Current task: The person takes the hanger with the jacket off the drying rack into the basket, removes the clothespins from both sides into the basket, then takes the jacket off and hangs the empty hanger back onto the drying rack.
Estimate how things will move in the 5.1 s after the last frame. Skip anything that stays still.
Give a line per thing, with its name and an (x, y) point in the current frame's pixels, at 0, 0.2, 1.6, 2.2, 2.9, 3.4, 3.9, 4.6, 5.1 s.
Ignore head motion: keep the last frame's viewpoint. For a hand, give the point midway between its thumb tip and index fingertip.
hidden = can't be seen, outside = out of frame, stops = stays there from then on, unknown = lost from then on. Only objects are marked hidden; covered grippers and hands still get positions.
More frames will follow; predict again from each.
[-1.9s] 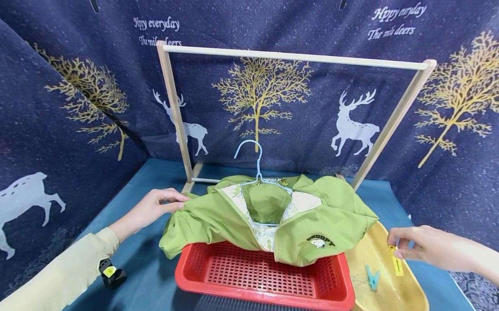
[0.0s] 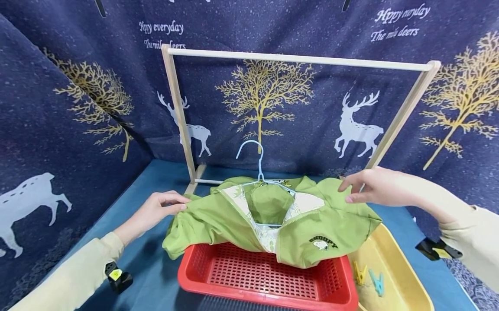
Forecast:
right hand: (341, 199) (337, 192) (294, 165) (277, 164) (261, 175) (259, 180) (262, 182) (268, 184) (275, 186)

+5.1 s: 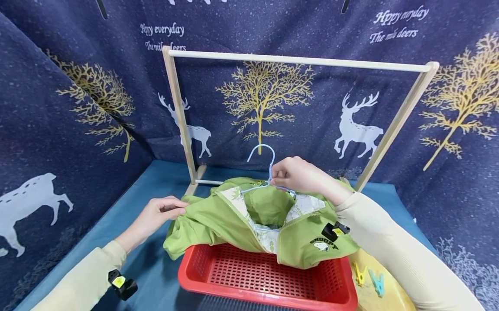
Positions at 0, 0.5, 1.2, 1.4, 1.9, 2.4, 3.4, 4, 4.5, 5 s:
light blue wire hanger: (271, 191) (281, 193) (291, 192) (291, 193) (298, 192) (305, 192) (310, 189) (309, 187) (298, 181) (291, 172)
right hand: (274, 186) (286, 188) (296, 186) (296, 187) (304, 185) (313, 185) (323, 182) (320, 178) (307, 170) (299, 160)

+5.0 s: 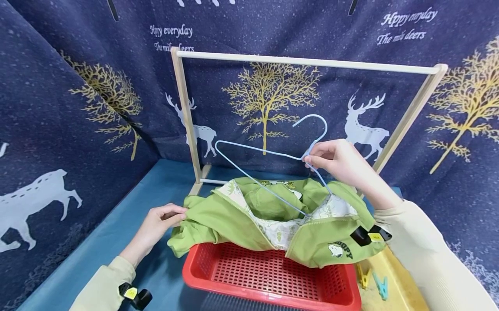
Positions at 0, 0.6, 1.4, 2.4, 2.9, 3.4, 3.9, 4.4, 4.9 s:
light blue wire hanger: (296, 173) (291, 161) (285, 135) (291, 109) (302, 100) (308, 95) (312, 92) (311, 101) (310, 111)
right hand: (305, 161) (300, 148) (296, 119) (299, 92) (308, 81) (312, 73) (316, 70) (314, 81) (315, 92)

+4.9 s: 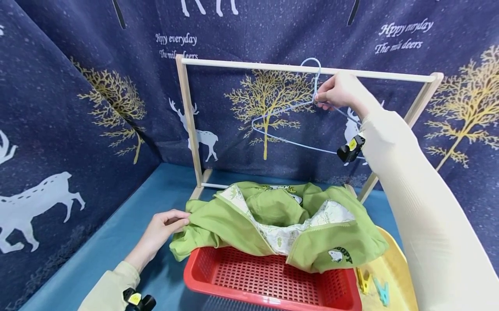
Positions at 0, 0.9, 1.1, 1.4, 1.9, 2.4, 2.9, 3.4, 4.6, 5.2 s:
right hand: (315, 98) (312, 106) (312, 106) (312, 101) (318, 89) (325, 87) (333, 80) (344, 82) (360, 144) (369, 178)

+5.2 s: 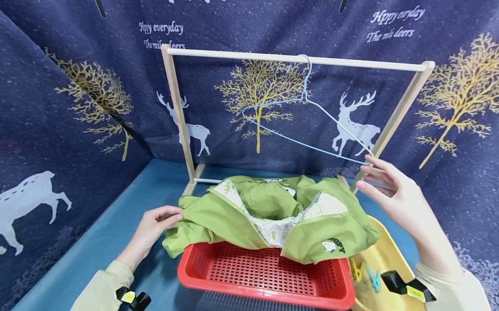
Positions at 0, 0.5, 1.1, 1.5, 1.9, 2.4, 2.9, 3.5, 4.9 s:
green hooded jacket: (271, 220) (271, 220) (270, 219) (270, 219) (269, 220) (268, 221) (268, 221) (264, 213) (249, 188)
right hand: (362, 169) (361, 192) (358, 208) (357, 218) (351, 227) (350, 232) (347, 212) (321, 173) (272, 111)

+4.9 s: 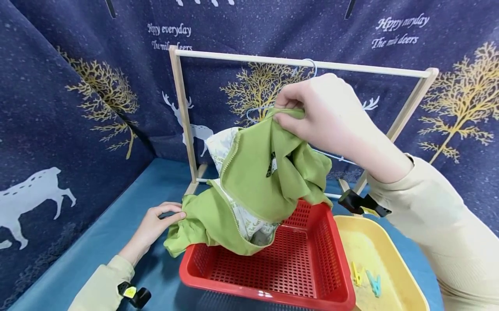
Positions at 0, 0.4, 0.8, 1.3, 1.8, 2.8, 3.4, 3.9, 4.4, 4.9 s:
green hooded jacket: (253, 188) (253, 195) (253, 216) (251, 223) (252, 228) stops
left hand: (183, 213) (184, 214) (185, 213) (185, 212) (185, 212) (182, 206) (172, 209) (173, 219) (173, 220) (176, 223)
right hand: (279, 113) (275, 134) (279, 171) (265, 193) (258, 213) (257, 238) (257, 236) (251, 241) (254, 233) (258, 225)

